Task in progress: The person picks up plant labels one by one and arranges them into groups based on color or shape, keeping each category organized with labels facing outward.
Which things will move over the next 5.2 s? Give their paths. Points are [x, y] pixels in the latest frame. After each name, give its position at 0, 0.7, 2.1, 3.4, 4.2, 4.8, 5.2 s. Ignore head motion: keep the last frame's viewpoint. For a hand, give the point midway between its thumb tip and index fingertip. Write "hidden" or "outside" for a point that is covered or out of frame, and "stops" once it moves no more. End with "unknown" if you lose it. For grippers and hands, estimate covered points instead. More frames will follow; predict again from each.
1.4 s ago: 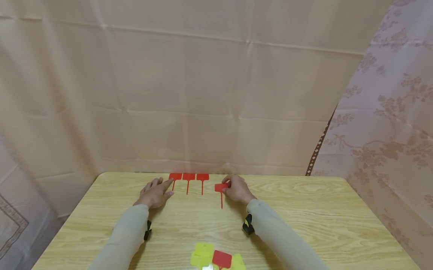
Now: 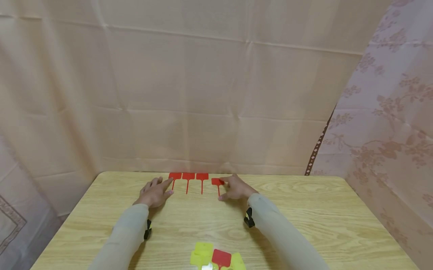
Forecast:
right hand: [219, 188] [218, 184] [216, 183] [217, 201] [220, 248] [223, 255] [223, 254]

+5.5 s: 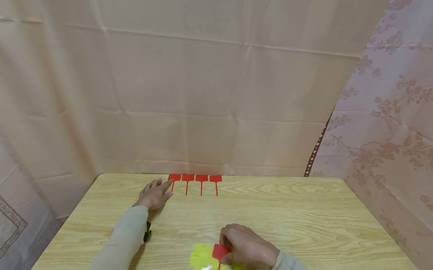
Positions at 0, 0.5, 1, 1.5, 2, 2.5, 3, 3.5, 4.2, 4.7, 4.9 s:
red plant label: [220, 254] [219, 253] [219, 248] [220, 240] [219, 229] [222, 216] [223, 212] [224, 210] [229, 207] [232, 201] [233, 200]
right hand: [223, 255] [222, 250] [225, 243] [224, 232] [223, 220] [227, 208] [228, 204] [229, 202] [234, 199] [238, 195] [239, 193]

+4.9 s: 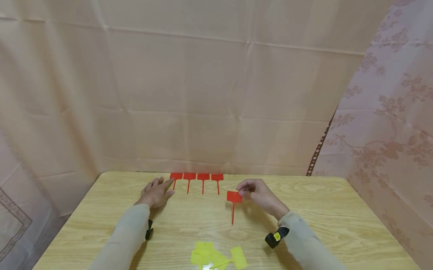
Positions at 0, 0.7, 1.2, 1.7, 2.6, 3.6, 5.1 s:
red plant label: [234, 199] [237, 194] [236, 191] [235, 190] [234, 189] [230, 179] [231, 179]
right hand: [240, 192] [242, 188] [241, 184] [240, 184] [234, 196] [231, 185] [249, 196]

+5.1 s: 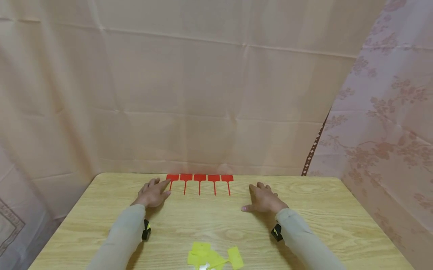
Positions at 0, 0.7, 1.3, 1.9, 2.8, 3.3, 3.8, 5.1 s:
yellow plant label: [201, 249] [201, 249] [201, 249] [201, 249] [203, 249] [202, 247] [202, 239] [178, 203]
left hand: [171, 185] [170, 184] [183, 195] [206, 249] [204, 251] [203, 247] [202, 232] [177, 198]

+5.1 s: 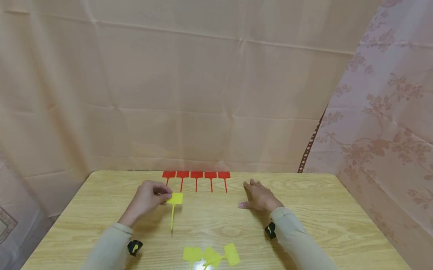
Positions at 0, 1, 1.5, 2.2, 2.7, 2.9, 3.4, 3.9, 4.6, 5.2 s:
yellow plant label: [175, 200] [163, 199] stops
yellow plant label: [231, 254] [231, 254] [231, 254] [231, 254] [231, 254] [231, 254] [231, 254] [232, 255] [234, 245] [235, 245]
left hand: [173, 195] [161, 195] [162, 196] [162, 206] stops

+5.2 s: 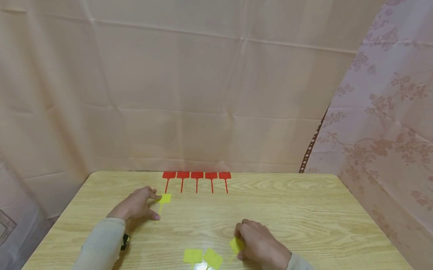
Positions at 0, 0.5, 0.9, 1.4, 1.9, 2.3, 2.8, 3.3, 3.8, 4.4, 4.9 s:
yellow plant label: [236, 246] [238, 246] [238, 246] [236, 240] [234, 239] [227, 225] [222, 214] [209, 212] [193, 209] [184, 207] [182, 201]
right hand: [239, 248] [239, 247] [237, 248] [236, 238] [236, 238] [230, 225] [225, 214] [212, 212] [196, 208] [187, 205] [185, 200]

